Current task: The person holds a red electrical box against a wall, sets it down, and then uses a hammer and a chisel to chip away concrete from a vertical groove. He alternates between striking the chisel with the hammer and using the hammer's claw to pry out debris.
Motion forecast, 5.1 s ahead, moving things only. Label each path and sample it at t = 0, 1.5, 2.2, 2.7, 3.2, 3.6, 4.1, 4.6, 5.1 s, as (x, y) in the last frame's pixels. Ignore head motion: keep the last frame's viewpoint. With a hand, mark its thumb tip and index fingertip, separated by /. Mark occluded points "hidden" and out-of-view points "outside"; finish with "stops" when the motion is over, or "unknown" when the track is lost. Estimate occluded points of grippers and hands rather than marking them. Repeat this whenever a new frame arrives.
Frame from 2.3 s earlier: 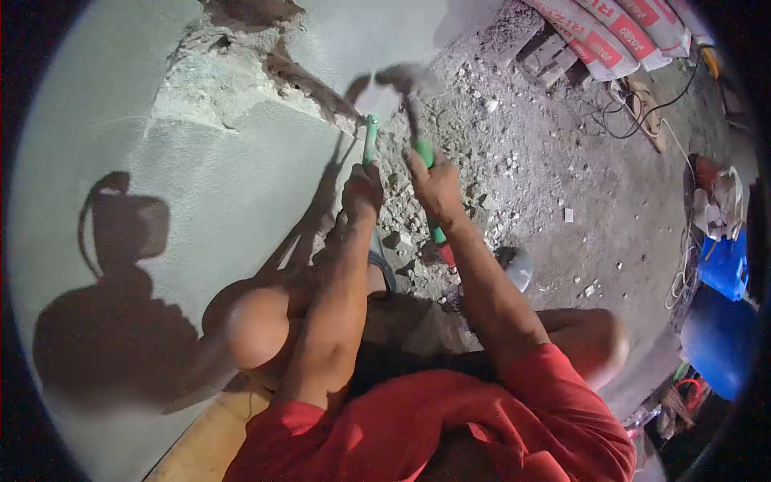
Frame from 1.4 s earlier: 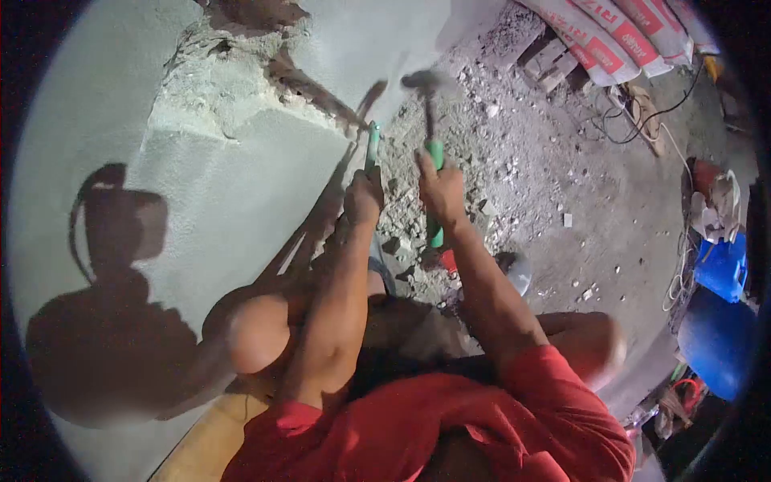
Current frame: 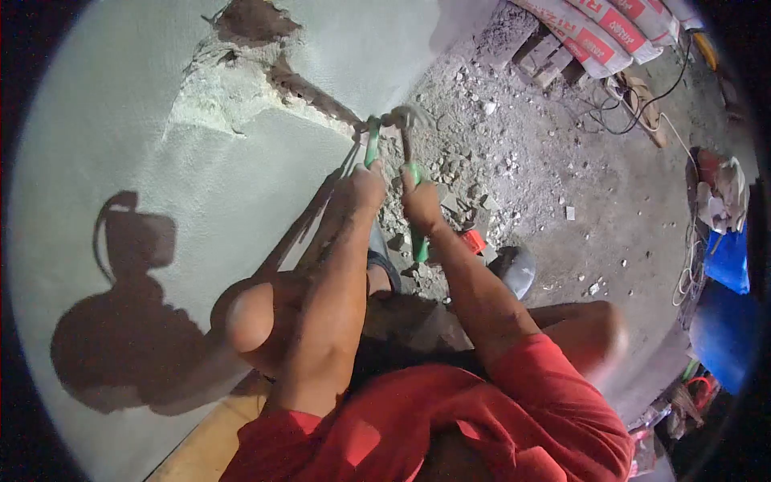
claw hammer with green grip: (412, 172) (438, 152) (453, 172) (453, 168) (453, 166) (452, 153) (458, 142) (440, 139) (455, 152)
chisel with green handle: (371, 147) (367, 154) (373, 160) (374, 162) (383, 166) (379, 149) (376, 153) (375, 148) (369, 184)
left hand: (378, 154)/(364, 168) (373, 167)/(362, 175) (375, 174)/(366, 178) (383, 175)/(374, 183) (377, 186)/(374, 192) (381, 162)/(370, 175) (365, 175)/(361, 176) (373, 163)/(358, 168) (368, 189)/(360, 187)
right hand: (408, 158)/(417, 173) (426, 147)/(433, 168) (443, 169)/(438, 190) (440, 168)/(442, 183) (451, 159)/(446, 178) (453, 147)/(443, 169) (463, 137)/(446, 157) (436, 134)/(430, 157) (445, 145)/(438, 168)

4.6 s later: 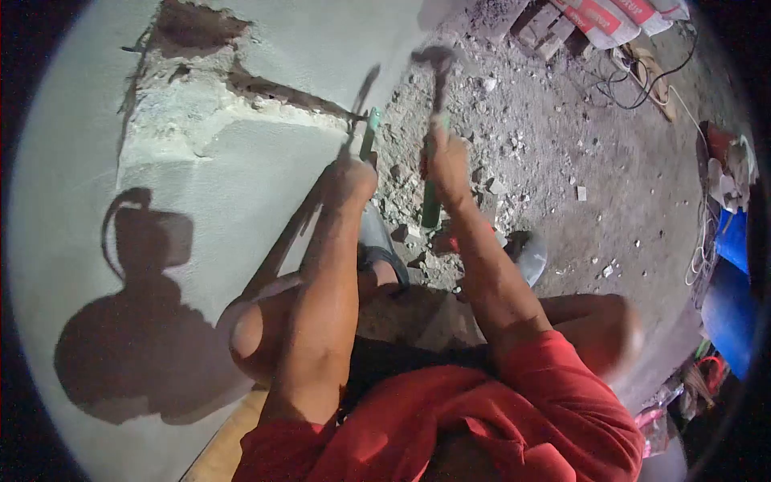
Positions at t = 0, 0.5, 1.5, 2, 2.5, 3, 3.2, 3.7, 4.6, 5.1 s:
claw hammer with green grip: (437, 125) (455, 139) (427, 148) (456, 158) (445, 163) (506, 112) (469, 134) (400, 178) (442, 140) (430, 171)
chisel with green handle: (367, 139) (365, 177) (373, 148) (368, 151) (370, 147) (374, 159) (364, 155) (362, 162) (376, 153) (365, 156)
left hand: (367, 155)/(352, 161) (364, 182)/(356, 180) (378, 165)/(363, 172) (371, 170)/(357, 179) (375, 162)/(363, 176) (375, 171)/(362, 184) (372, 169)/(357, 180) (366, 171)/(357, 185) (380, 170)/(367, 182) (367, 172)/(356, 179)
right hand: (432, 120)/(427, 146) (444, 133)/(438, 157) (421, 144)/(419, 163) (428, 158)/(417, 170) (427, 156)/(416, 171) (516, 101)/(480, 115) (471, 127)/(449, 145) (390, 180)/(402, 183) (439, 133)/(431, 154) (417, 170)/(419, 184)

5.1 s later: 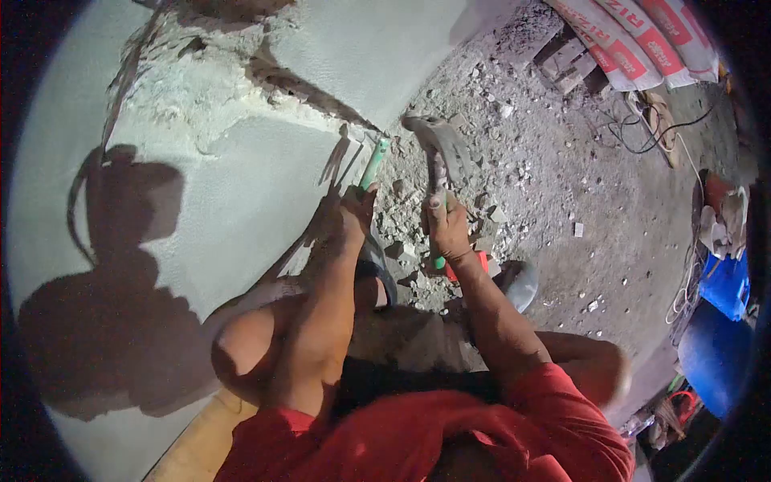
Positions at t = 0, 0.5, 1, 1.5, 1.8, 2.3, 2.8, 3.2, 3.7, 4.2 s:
claw hammer with green grip: (442, 195) (415, 180) (457, 161) (490, 133) (446, 171) (479, 150) (473, 157) (427, 180) (497, 142) (486, 167)
chisel with green handle: (372, 167) (375, 155) (377, 151) (377, 149) (376, 155) (377, 162) (374, 152) (379, 151) (382, 173) (380, 150)
left hand: (373, 185)/(359, 190) (381, 176)/(367, 189) (390, 167)/(370, 179) (386, 165)/(371, 177) (388, 168)/(369, 182) (383, 179)/(366, 187) (381, 168)/(370, 178) (391, 165)/(377, 177) (382, 193)/(369, 199) (372, 171)/(360, 173)
right hand: (430, 194)/(427, 207) (411, 180)/(413, 197) (460, 152)/(441, 183) (481, 136)/(459, 158) (435, 162)/(431, 183) (467, 146)/(469, 161) (466, 155)/(457, 165) (426, 169)/(433, 172) (496, 139)/(476, 155) (484, 162)/(461, 177)

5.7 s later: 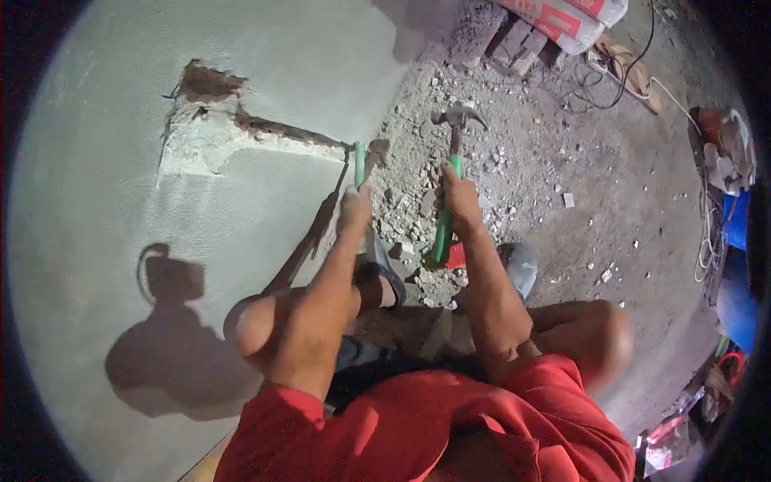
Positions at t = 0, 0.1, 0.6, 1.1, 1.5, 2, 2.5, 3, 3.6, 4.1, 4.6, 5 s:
claw hammer with green grip: (454, 171) (454, 169) (470, 165) (491, 169) (485, 164) (420, 166) (399, 191) (387, 193) (388, 183) (407, 165) (403, 157) (391, 164)
chisel with green handle: (359, 170) (357, 170) (363, 173) (361, 175) (396, 158) (343, 178) (342, 180) (338, 174) (334, 175) (361, 176) (329, 159) (329, 162)
left hand: (365, 176)/(361, 190) (363, 181)/(357, 192) (373, 178)/(369, 189) (374, 176)/(374, 182) (407, 172)/(394, 167) (348, 187)/(341, 194) (345, 188)/(342, 200) (344, 180)/(340, 195) (340, 179)/(347, 195) (357, 190)/(349, 201) (328, 168)/(316, 180) (330, 177)/(320, 186)
right hand: (444, 159)/(438, 179) (446, 157)/(439, 176) (464, 154)/(456, 170) (489, 154)/(480, 170) (479, 154)/(471, 172) (406, 172)/(414, 182) (381, 194)/(392, 198) (376, 196)/(383, 197) (359, 189)/(370, 181) (388, 172)/(399, 174) (391, 165)/(401, 161) (382, 173)/(391, 170)

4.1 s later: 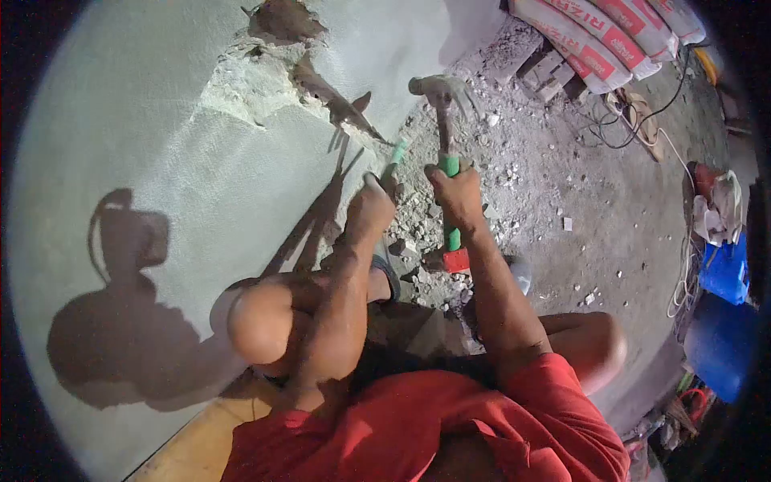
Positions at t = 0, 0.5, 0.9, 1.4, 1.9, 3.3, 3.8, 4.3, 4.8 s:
claw hammer with green grip: (449, 164) (451, 155) (432, 159) (439, 142) (463, 176) (433, 163) (420, 169) (463, 128) (452, 160)
chisel with green handle: (393, 165) (363, 141) (359, 144) (357, 147) (400, 227) (358, 148) (357, 148) (390, 182) (373, 157)
left hand: (387, 179)/(373, 188) (362, 150)/(343, 159) (358, 160)/(343, 167) (359, 163)/(344, 163) (389, 219)/(379, 221) (358, 161)/(344, 168) (359, 163)/(346, 168) (386, 196)/(366, 173) (360, 177)/(355, 171)
right hand: (431, 167)/(437, 171) (441, 160)/(445, 159) (424, 166)/(429, 165) (428, 151)/(431, 145) (451, 176)/(454, 180) (418, 166)/(421, 159) (418, 169)/(423, 166) (447, 130)/(451, 133) (435, 161)/(438, 170)

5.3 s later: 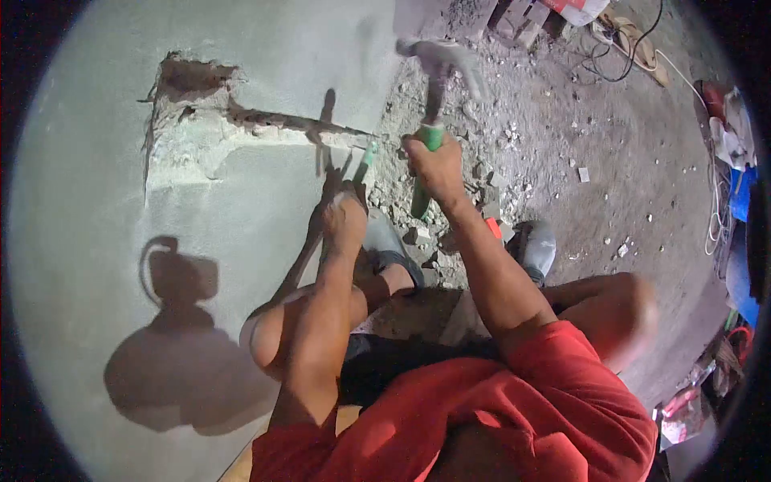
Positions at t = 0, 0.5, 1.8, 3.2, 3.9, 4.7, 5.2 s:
claw hammer with green grip: (430, 136) (413, 186) (402, 178) (416, 176) (433, 158) (398, 146) (431, 173)
chisel with green handle: (363, 167) (356, 163) (350, 166) (360, 160) (341, 155) (349, 158) (384, 193)
left hand: (354, 185)/(347, 195) (351, 184)/(342, 186) (355, 174)/(345, 182) (363, 168)/(354, 176) (349, 167)/(341, 179) (358, 173)/(344, 176) (375, 205)/(368, 201)
right hand: (408, 140)/(413, 145) (394, 184)/(401, 188) (401, 177)/(406, 172) (414, 180)/(419, 172) (421, 165)/(432, 179) (384, 157)/(391, 148) (423, 179)/(431, 182)

